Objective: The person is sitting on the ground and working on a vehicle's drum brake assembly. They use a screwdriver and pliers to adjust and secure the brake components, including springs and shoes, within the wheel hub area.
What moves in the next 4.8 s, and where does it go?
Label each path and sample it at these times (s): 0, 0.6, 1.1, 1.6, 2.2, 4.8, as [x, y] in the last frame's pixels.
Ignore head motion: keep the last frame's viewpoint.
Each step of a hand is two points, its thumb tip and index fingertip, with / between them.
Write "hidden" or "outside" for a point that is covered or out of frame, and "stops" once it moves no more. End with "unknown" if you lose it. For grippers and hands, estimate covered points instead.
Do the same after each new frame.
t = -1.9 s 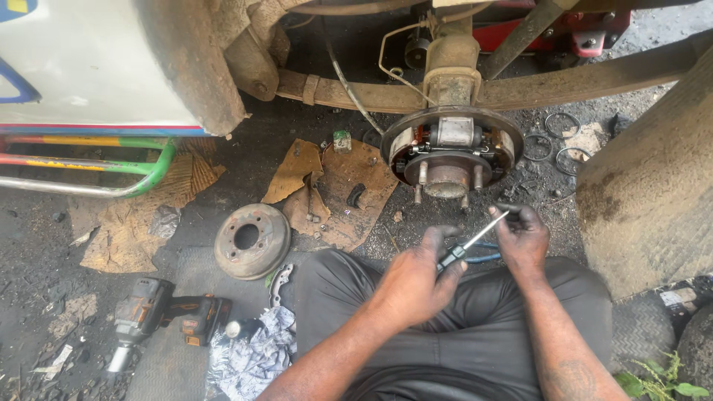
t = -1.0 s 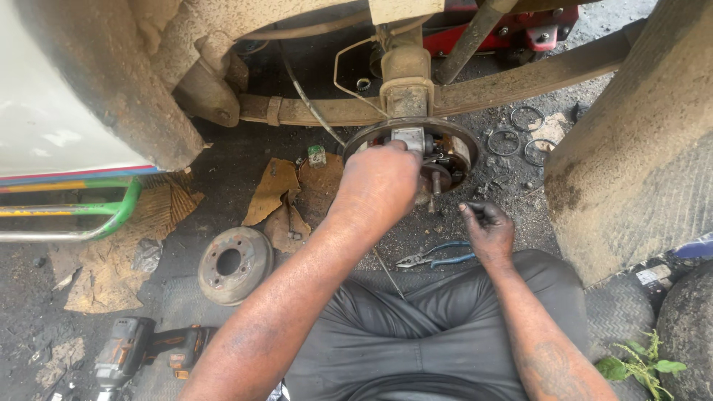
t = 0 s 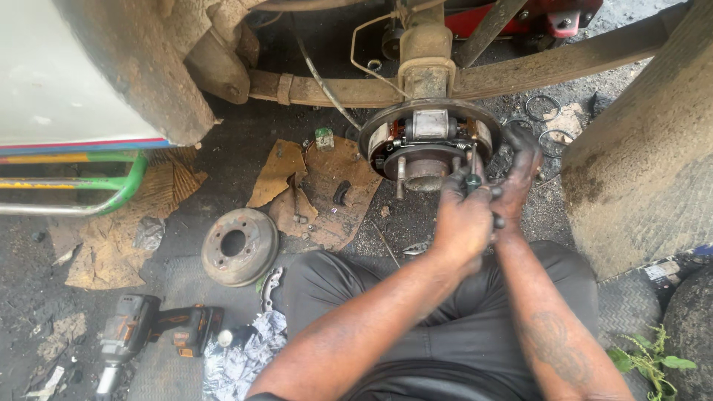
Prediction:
short dark-green-handled screwdriver: [474, 178] [504, 180] [509, 180] [504, 171] [488, 171] [491, 165]
left hand: [488, 192]/[472, 172] [519, 187]/[492, 171] [527, 184]/[504, 173] [526, 180]/[507, 172] [493, 177]/[491, 174] [447, 122]/[458, 103]
right hand: [476, 156]/[510, 132] [516, 188]/[527, 162] [510, 184]/[524, 160] [490, 182]/[507, 161] [476, 158]/[498, 141] [499, 180]/[499, 152]

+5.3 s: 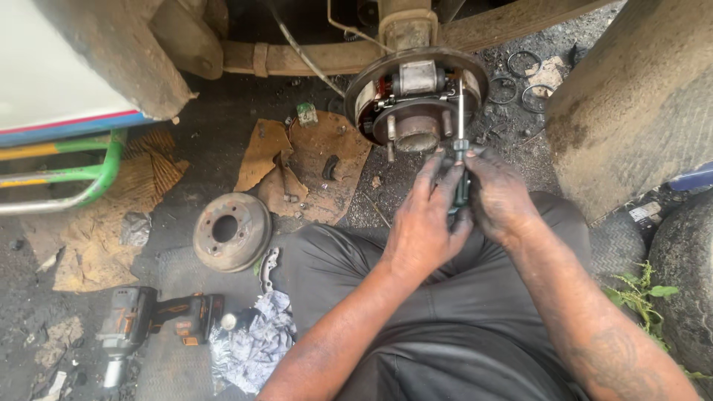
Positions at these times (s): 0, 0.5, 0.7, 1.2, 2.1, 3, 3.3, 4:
short dark-green-handled screwdriver: [460, 150] [418, 128] [424, 116] [405, 103] [457, 126] [463, 111] [469, 110] [451, 108]
left hand: [465, 215]/[454, 162] [408, 157]/[405, 134] [414, 139]/[413, 115] [391, 108]/[394, 94] [463, 162]/[461, 122] [519, 172]/[501, 162] [551, 169]/[541, 156] [540, 171]/[517, 164]
right hand: [471, 154]/[459, 152] [449, 153]/[442, 149] [458, 153]/[453, 149] [460, 145]/[458, 141] [461, 100]/[480, 91] [455, 109]/[483, 87] [456, 132]/[479, 111] [458, 143]/[474, 125]

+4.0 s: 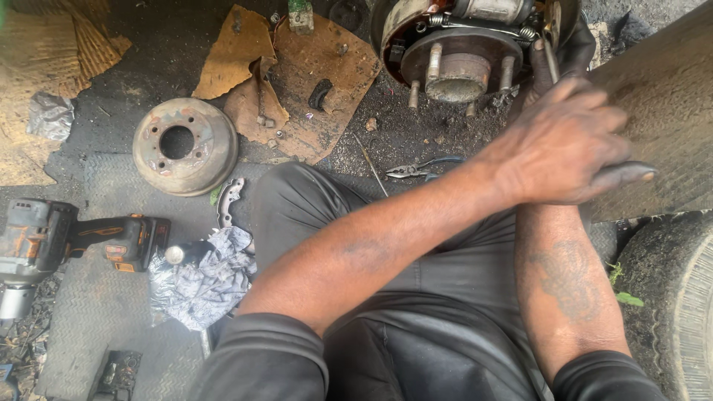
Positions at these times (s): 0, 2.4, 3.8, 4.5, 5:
short dark-green-handled screwdriver: [553, 69] hidden [580, 124] [574, 132] [572, 115]
long green-handled screwdriver: hidden [228, 355] [291, 323] [569, 231] [580, 212]
left hand: [650, 184]/[608, 164] [580, 186]/[583, 101] [304, 316]/[294, 295] [548, 229]/[545, 196] [593, 126]/[569, 146]
right hand: [528, 115]/[551, 97] [478, 164]/[475, 141] [572, 167]/[589, 132] [567, 163]/[566, 147] [576, 174]/[559, 153]

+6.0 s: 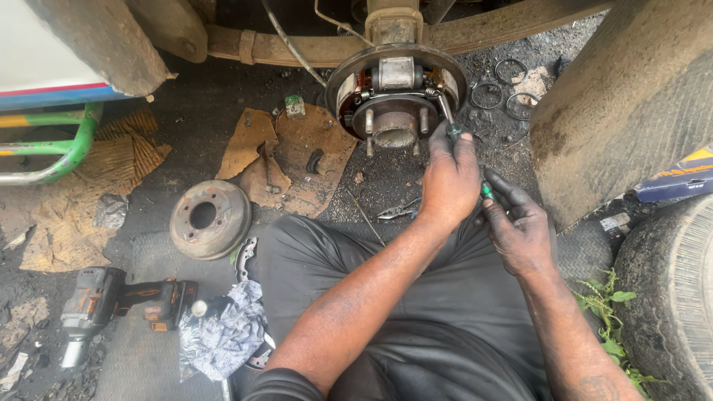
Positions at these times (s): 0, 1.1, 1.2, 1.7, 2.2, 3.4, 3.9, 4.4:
short dark-green-handled screwdriver: [452, 129] [452, 127] [451, 127] [470, 134] [452, 127] [447, 129] [446, 135] [445, 141]
long green-handled screwdriver: [485, 187] [470, 215] [466, 219] [448, 145] [489, 213] [481, 170] [480, 170] [479, 160]
left hand: [464, 137]/[440, 123] [465, 138]/[442, 123] [467, 137]/[442, 121] [510, 170]/[477, 136] [484, 174]/[461, 115] [472, 183]/[447, 118] [462, 182]/[447, 121] [466, 155]/[440, 118]
right hand: [484, 202]/[488, 174] [454, 211]/[460, 195] [450, 211]/[457, 197] [462, 204]/[465, 198] [476, 202]/[479, 191] [497, 192]/[501, 170] [495, 188]/[497, 167] [498, 176]/[501, 157]

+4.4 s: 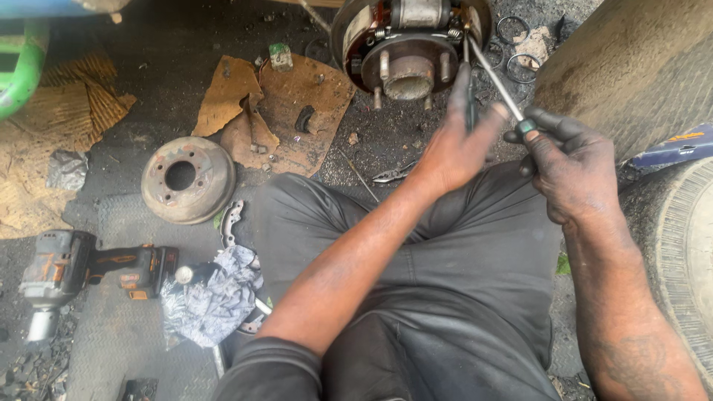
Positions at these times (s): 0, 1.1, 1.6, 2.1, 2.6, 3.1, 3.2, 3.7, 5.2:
short dark-green-handled screwdriver: [469, 95] [465, 75] [468, 78] [461, 83] [460, 79] [461, 81] [459, 80] [461, 87] [421, 34]
long green-handled screwdriver: [516, 111] [510, 113] [505, 115] [504, 121] [500, 120] [501, 117] [500, 115] [495, 113] [416, 172]
left hand: [493, 109]/[464, 69] [467, 83]/[474, 78] [472, 83]/[467, 79] [469, 84]/[459, 75] [468, 82]/[459, 77] [467, 86]/[459, 80] [467, 87]/[457, 80] [465, 92]/[457, 82] [413, 50]/[410, 33]
right hand: [526, 132]/[527, 113] [523, 133]/[524, 112] [516, 140]/[518, 113] [514, 141]/[520, 114] [508, 146]/[517, 119] [509, 141]/[516, 115] [510, 137]/[515, 111] [504, 130]/[508, 105] [431, 178]/[424, 164]

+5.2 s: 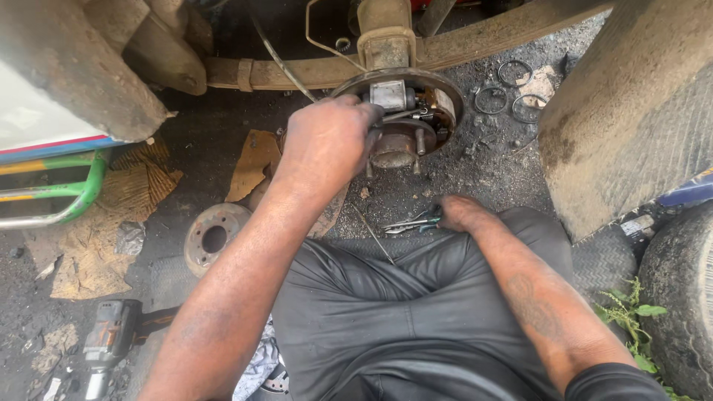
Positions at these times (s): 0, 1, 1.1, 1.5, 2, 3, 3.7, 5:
short dark-green-handled screwdriver: [381, 120] [428, 121] [428, 130] [443, 151] [453, 144] [470, 152] [463, 153] [461, 153]
long green-handled screwdriver: [426, 221] [439, 219] [450, 216] [520, 199] [505, 188] [532, 214] [453, 129] [449, 132]
left hand: [375, 136]/[371, 121] [429, 163]/[434, 132] [448, 180]/[449, 145] [477, 195]/[484, 164] [497, 187]/[455, 133] [501, 173]/[453, 139] [488, 169]/[447, 140] [492, 171]/[441, 144]
right hand: [441, 227]/[433, 212] [444, 218]/[436, 204] [445, 216]/[441, 199] [528, 223]/[536, 200] [520, 218]/[527, 198] [520, 212]/[529, 198] [481, 233]/[498, 217] [480, 226]/[493, 217]

